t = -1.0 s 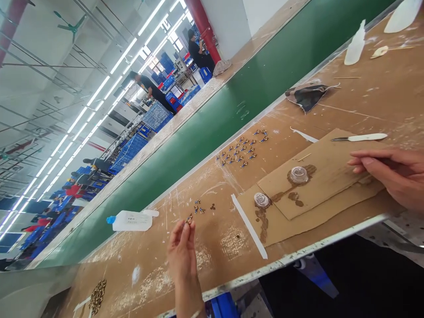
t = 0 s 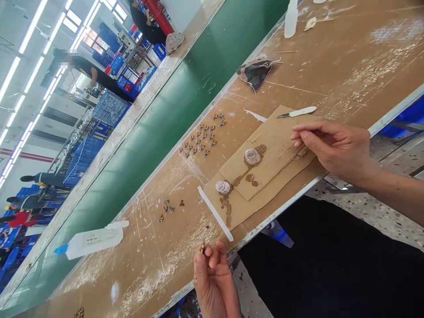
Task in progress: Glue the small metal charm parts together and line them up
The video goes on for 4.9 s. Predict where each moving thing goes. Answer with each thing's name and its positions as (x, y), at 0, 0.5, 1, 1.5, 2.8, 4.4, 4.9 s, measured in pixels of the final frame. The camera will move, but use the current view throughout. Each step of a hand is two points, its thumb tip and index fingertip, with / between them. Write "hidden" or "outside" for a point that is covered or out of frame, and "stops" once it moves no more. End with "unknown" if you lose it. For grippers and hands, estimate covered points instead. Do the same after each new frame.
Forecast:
small gold and blue metal charm: (203, 248) (224, 207) (245, 164) (255, 142) (259, 139) hidden (208, 224)
right hand: (303, 134)/(291, 132) (301, 132)/(290, 130) (298, 132)/(285, 131) (305, 126)/(291, 128) (312, 122)/(297, 126) (293, 139)/(283, 140) (294, 139)/(285, 139)

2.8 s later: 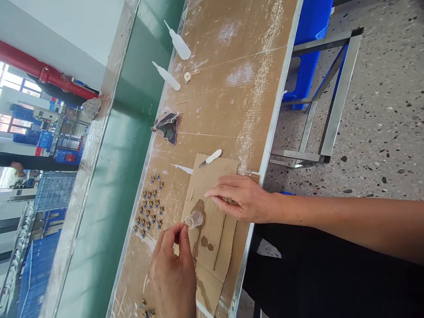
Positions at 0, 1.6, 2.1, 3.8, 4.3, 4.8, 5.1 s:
small gold and blue metal charm: (185, 224) hidden outside outside outside outside outside
right hand: (215, 197)/(208, 199) (214, 209)/(209, 208) (214, 210)/(210, 206) (221, 213)/(206, 215) outside outside outside

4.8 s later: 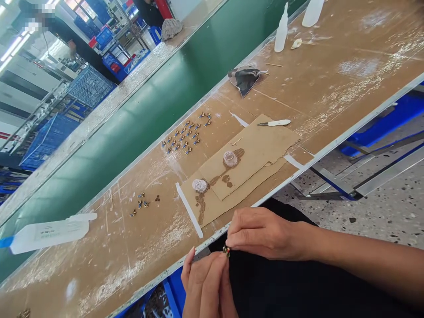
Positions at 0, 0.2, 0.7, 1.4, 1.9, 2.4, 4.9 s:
small gold and blue metal charm: (227, 251) (227, 251) (228, 252) (224, 252) (225, 251) (215, 252) (163, 216)
left hand: (222, 261)/(227, 261) (222, 262)/(228, 261) (223, 267)/(231, 265) (221, 264)/(225, 263) (218, 261)/(224, 260) (215, 255)/(209, 258) (160, 223)/(157, 222)
right hand: (235, 250)/(229, 250) (236, 249)/(230, 251) (237, 250)/(229, 250) (228, 247)/(228, 249) (227, 251)/(230, 252) (223, 248)/(219, 249) (283, 151)/(274, 146)

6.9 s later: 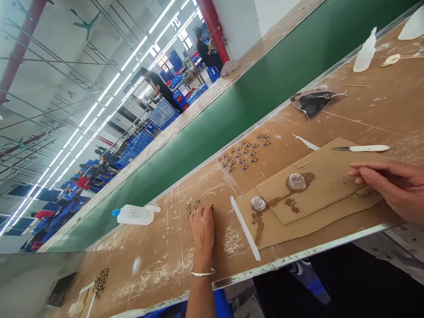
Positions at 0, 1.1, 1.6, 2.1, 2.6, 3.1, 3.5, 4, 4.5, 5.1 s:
small gold and blue metal charm: (188, 215) (188, 215) (189, 214) (188, 213) (194, 224) (235, 203) (278, 176) (288, 170) (291, 171) (291, 171)
tiny dark metal charm part: (212, 208) (226, 232) (226, 232) (226, 232) (226, 232) hidden hidden hidden hidden hidden
left hand: (209, 212)/(212, 212) (215, 239)/(216, 232) (189, 211)/(186, 207) (188, 213)/(187, 214) (195, 229)/(193, 225) (241, 204)/(233, 202) (289, 175)/(275, 174) (301, 168)/(286, 171) (305, 170)/(293, 172) (304, 169)/(293, 171)

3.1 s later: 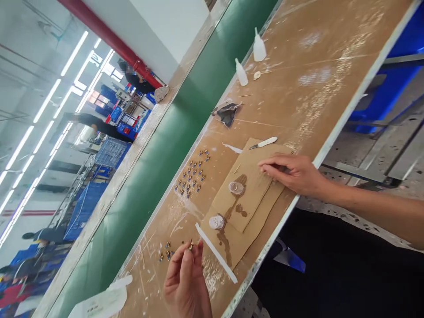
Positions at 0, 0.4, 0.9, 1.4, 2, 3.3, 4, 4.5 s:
small gold and blue metal charm: (191, 246) (227, 190) (236, 178) (240, 176) (240, 177) (208, 241) (201, 269) (201, 269)
left hand: (188, 253)/(187, 249) (224, 196)/(217, 195) (231, 184)/(225, 187) (235, 183)/(229, 186) (234, 183)/(230, 185) (201, 247)/(196, 249) (200, 276)/(201, 277) (200, 275)/(200, 274)
right hand: (265, 167)/(260, 169) (268, 163)/(260, 165) (272, 159)/(263, 163) (272, 159)/(264, 163) (272, 158)/(263, 163) (270, 165)/(263, 167) (262, 173)/(260, 174) (261, 174)/(260, 173)

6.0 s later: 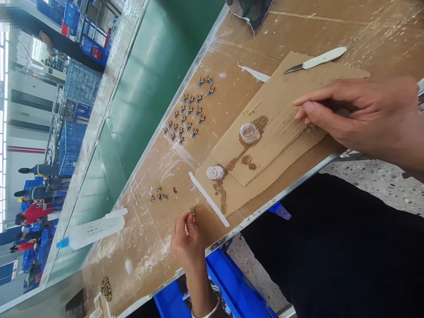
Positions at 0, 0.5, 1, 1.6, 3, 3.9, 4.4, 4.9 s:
small gold and blue metal charm: (192, 212) (192, 211) (195, 225) (202, 252) (250, 258) (260, 271) (207, 235) (170, 147)
right hand: (308, 103)/(290, 106) (309, 101)/(292, 106) (313, 101)/(293, 108) (309, 107)/(295, 107) (261, 258)/(257, 254) (265, 265)/(256, 262) (263, 229)/(248, 231) (267, 176)/(248, 177)

